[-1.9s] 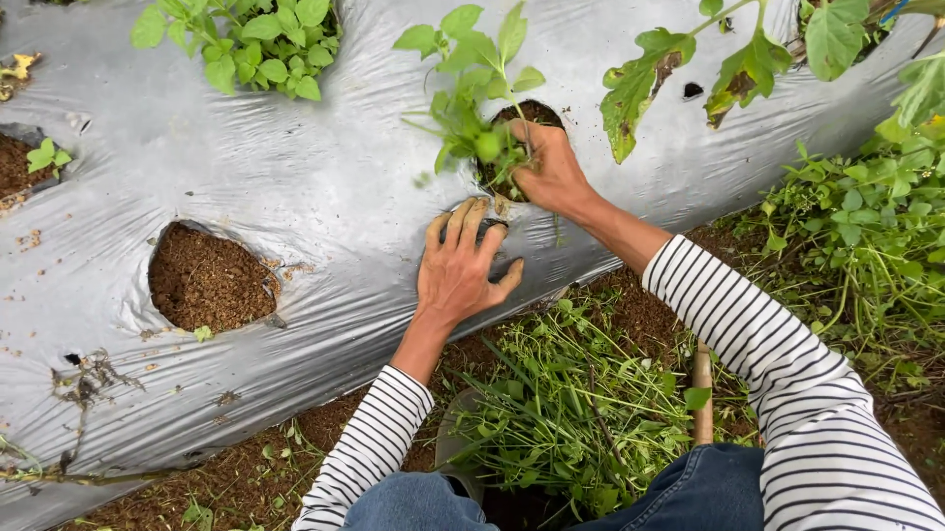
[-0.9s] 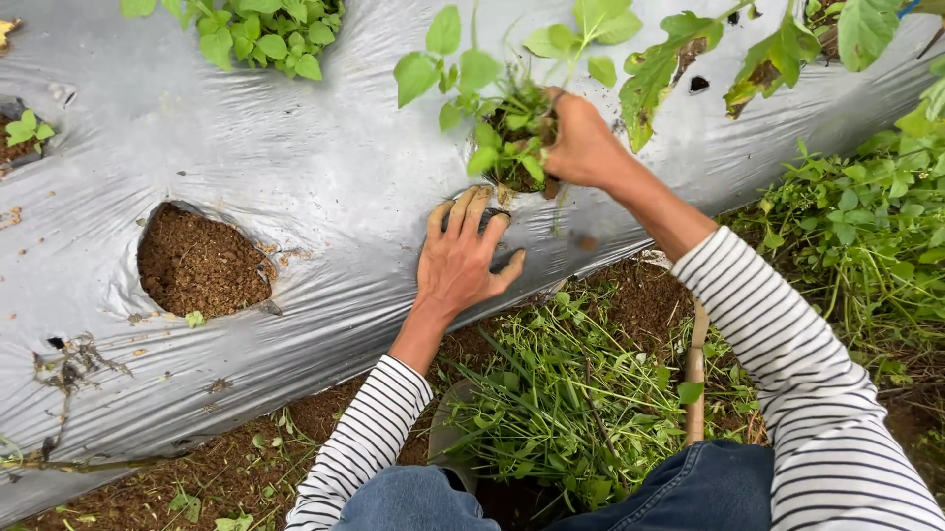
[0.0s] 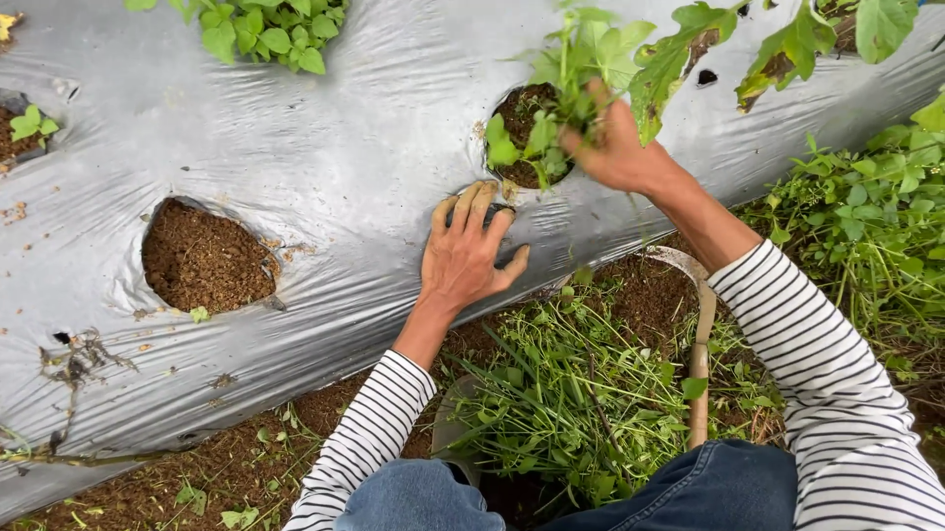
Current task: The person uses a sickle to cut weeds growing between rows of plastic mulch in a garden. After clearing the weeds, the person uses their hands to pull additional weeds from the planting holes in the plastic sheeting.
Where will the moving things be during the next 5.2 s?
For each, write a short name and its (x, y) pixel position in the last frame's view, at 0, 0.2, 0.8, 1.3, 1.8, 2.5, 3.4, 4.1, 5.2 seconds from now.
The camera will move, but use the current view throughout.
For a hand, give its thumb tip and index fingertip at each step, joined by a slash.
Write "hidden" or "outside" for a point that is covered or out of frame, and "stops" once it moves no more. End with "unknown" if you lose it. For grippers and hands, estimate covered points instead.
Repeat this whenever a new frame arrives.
leafy weed bunch with long stems: (576, 86) (500, 151) (525, 162) (521, 103) (570, 105) (508, 109) (486, 177) (532, 89) (601, 188)
left hand: (525, 245)/(505, 217) (523, 243)/(497, 212) (524, 242)/(492, 211) (525, 245)/(496, 217) (527, 243)/(496, 215) (528, 244)/(497, 216) (527, 241)/(500, 192) (525, 243)/(501, 213) (521, 239)/(500, 210)
right hand: (556, 139)/(556, 115) (504, 184)/(501, 134) (545, 182)/(525, 166) (540, 111)/(548, 105) (622, 56)/(594, 83) (572, 117)/(552, 121) (520, 185)/(526, 175) (569, 110)/(572, 125) (608, 242)/(610, 227)

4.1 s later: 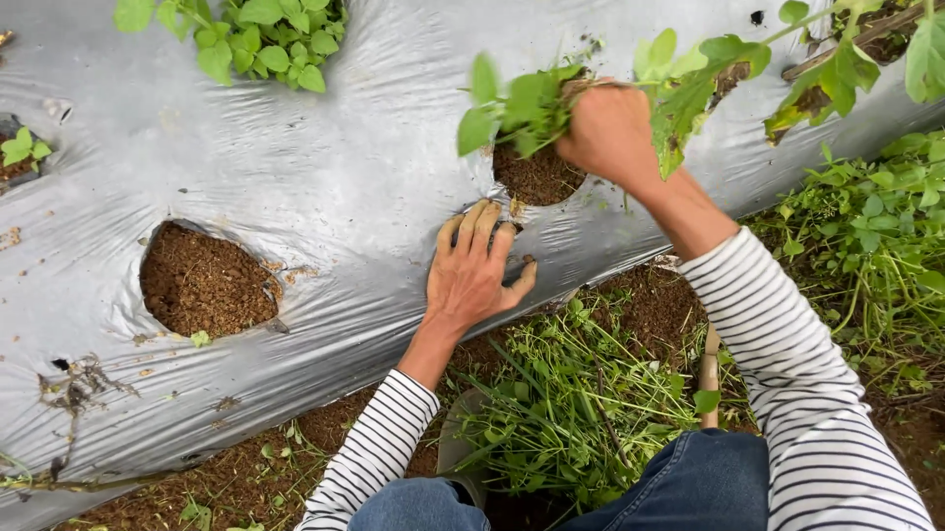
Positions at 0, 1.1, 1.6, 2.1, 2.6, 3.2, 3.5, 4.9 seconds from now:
leafy weed bunch with long stems: (539, 103) (611, 206) (600, 371) (600, 371) hidden hidden hidden hidden
broad-leaved weed clump: (254, 37) (254, 37) (254, 37) (254, 37) (254, 37) (254, 37) (254, 37) (286, 23)
left hand: (532, 260)/(507, 231) (528, 256)/(507, 228) (541, 302)/(528, 249) (533, 325)/(517, 263) (463, 292)/(433, 238) (311, 160)/(272, 118) (297, 139)/(261, 96) (322, 138)/(268, 97)
right hand: (576, 120)/(579, 136) (616, 256)/(618, 240) (644, 347)/(648, 318) (579, 248)/(580, 262) (531, 243)/(532, 229) (301, 117)/(328, 82) (299, 87)/(327, 57) (330, 93)/(353, 77)

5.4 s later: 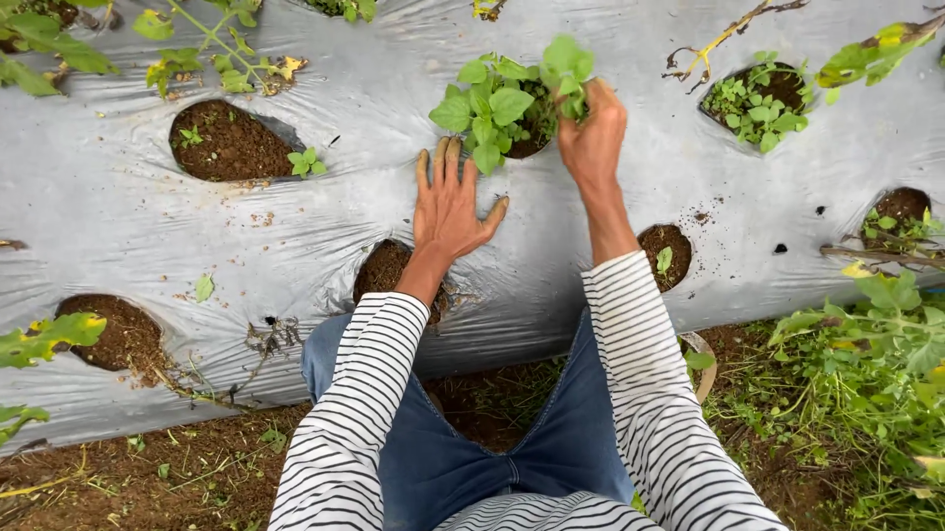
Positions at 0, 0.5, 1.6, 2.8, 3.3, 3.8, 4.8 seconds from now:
broad-leaved weed clump: (505, 103) (497, 107) (495, 102) (486, 105) (492, 113) (500, 111) (503, 135)
right hand: (561, 99)/(564, 101) (506, 157)/(506, 154) (538, 127)/(530, 124) (539, 116)/(530, 106) (503, 167)/(503, 135) (495, 144)/(503, 137) (490, 154)/(509, 146)

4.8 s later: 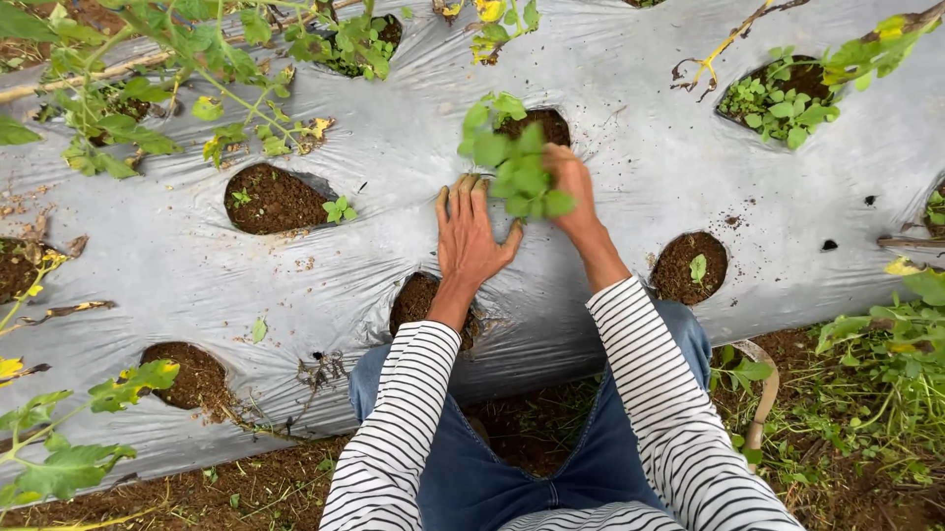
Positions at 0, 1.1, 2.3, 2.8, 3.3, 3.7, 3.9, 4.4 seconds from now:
broad-leaved weed clump: (520, 165) (521, 116) (526, 139) (491, 126) (501, 147) (521, 121) (523, 121) (543, 136)
right hand: (509, 185)/(527, 174) (516, 124)/(542, 91) (534, 149)/(532, 128) (507, 152)/(516, 139) (528, 176)/(523, 146) (547, 142)/(549, 132) (543, 152)/(547, 132) (566, 169)/(567, 144)

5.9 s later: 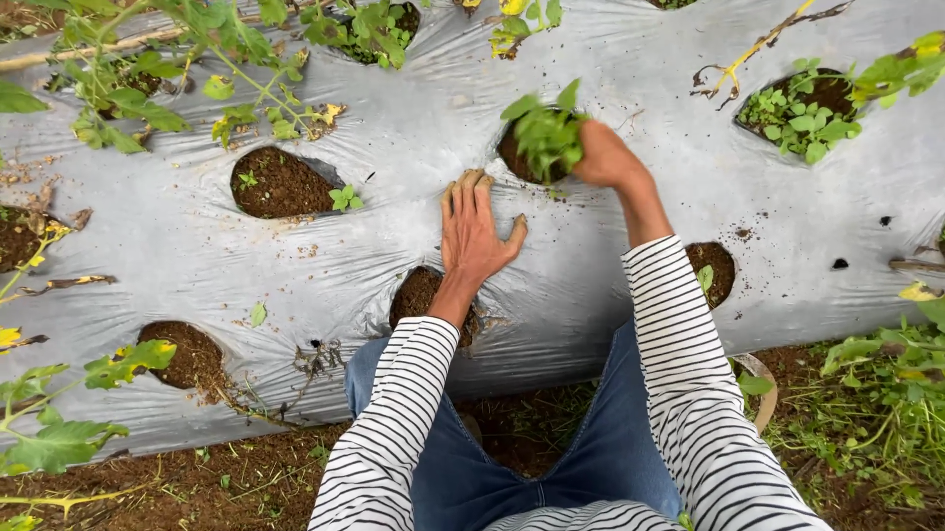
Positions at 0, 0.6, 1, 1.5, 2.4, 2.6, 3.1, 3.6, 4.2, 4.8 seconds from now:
broad-leaved weed clump: (546, 133) (549, 159) (517, 142) (360, 178) (299, 195) (296, 194) (483, 183) (649, 296) (722, 394) hidden
left hand: (519, 220)/(493, 180) (519, 221)/(494, 182) (519, 226)/(491, 181) (304, 241)/(280, 238) (260, 240)/(222, 230) (267, 243)/(221, 233) (351, 232)/(312, 210) (575, 309)/(588, 262) (660, 399)/(667, 360) (747, 340)/(740, 291)
right hand: (575, 177)/(570, 162) (586, 186)/(574, 163) (551, 165)/(542, 148) (384, 205)/(364, 171) (304, 166)/(304, 162) (323, 170)/(330, 180) (465, 210)/(470, 184) (615, 313)/(628, 314) (718, 421)/(742, 409) (759, 365)/(769, 356)

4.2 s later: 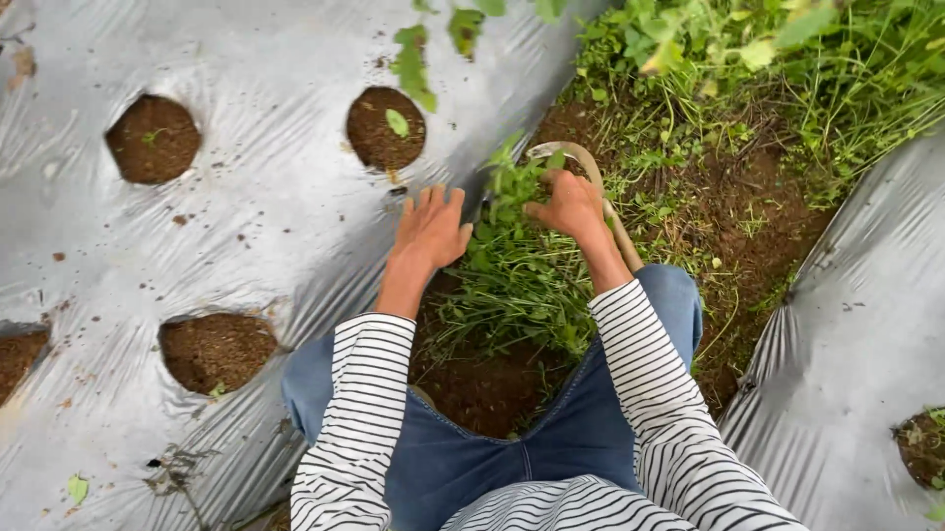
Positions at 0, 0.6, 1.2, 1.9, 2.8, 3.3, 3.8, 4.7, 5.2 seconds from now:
left hand: (472, 230)/(457, 196) (450, 124)/(419, 92) (347, 21)/outside outside outside outside outside outside outside
right hand: (527, 208)/(544, 182) (515, 138)/(516, 124) outside outside outside outside outside outside outside

